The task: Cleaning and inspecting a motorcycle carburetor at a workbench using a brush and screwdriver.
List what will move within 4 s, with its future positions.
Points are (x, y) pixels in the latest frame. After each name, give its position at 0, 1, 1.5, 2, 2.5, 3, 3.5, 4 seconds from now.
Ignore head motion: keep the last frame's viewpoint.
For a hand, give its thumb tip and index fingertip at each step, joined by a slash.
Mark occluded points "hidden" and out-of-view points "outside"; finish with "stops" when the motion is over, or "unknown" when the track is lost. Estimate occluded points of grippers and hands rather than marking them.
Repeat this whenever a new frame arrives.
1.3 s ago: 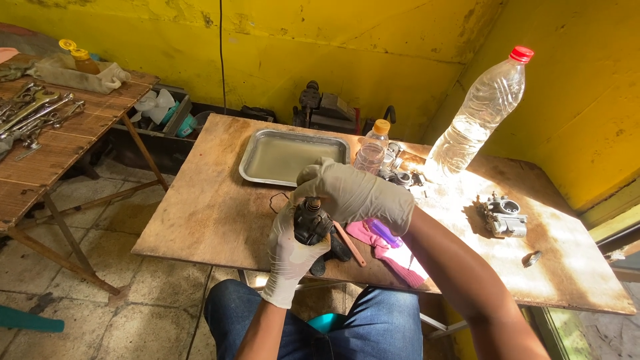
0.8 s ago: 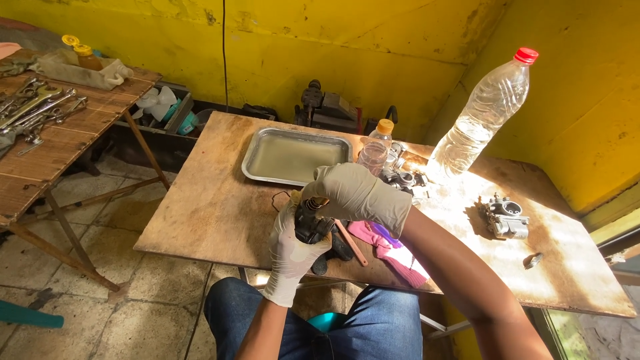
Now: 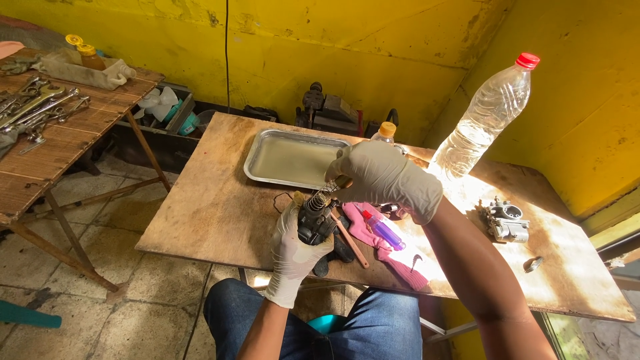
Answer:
metal coil spring: (324, 193) (308, 166) stops
brass throttle slide: hidden hidden hidden (320, 163) (313, 177) stops
round black carburetor cap: (342, 182) hidden hidden hidden hidden (310, 159) (282, 170) (282, 170)
right hand: (334, 197)/(334, 183) (320, 167)/(323, 159) (321, 156)/(328, 148) (313, 156)/(313, 159) (309, 173)/(309, 169) (300, 175)/(304, 168) (305, 158)/(304, 153) (324, 181)/(321, 176)

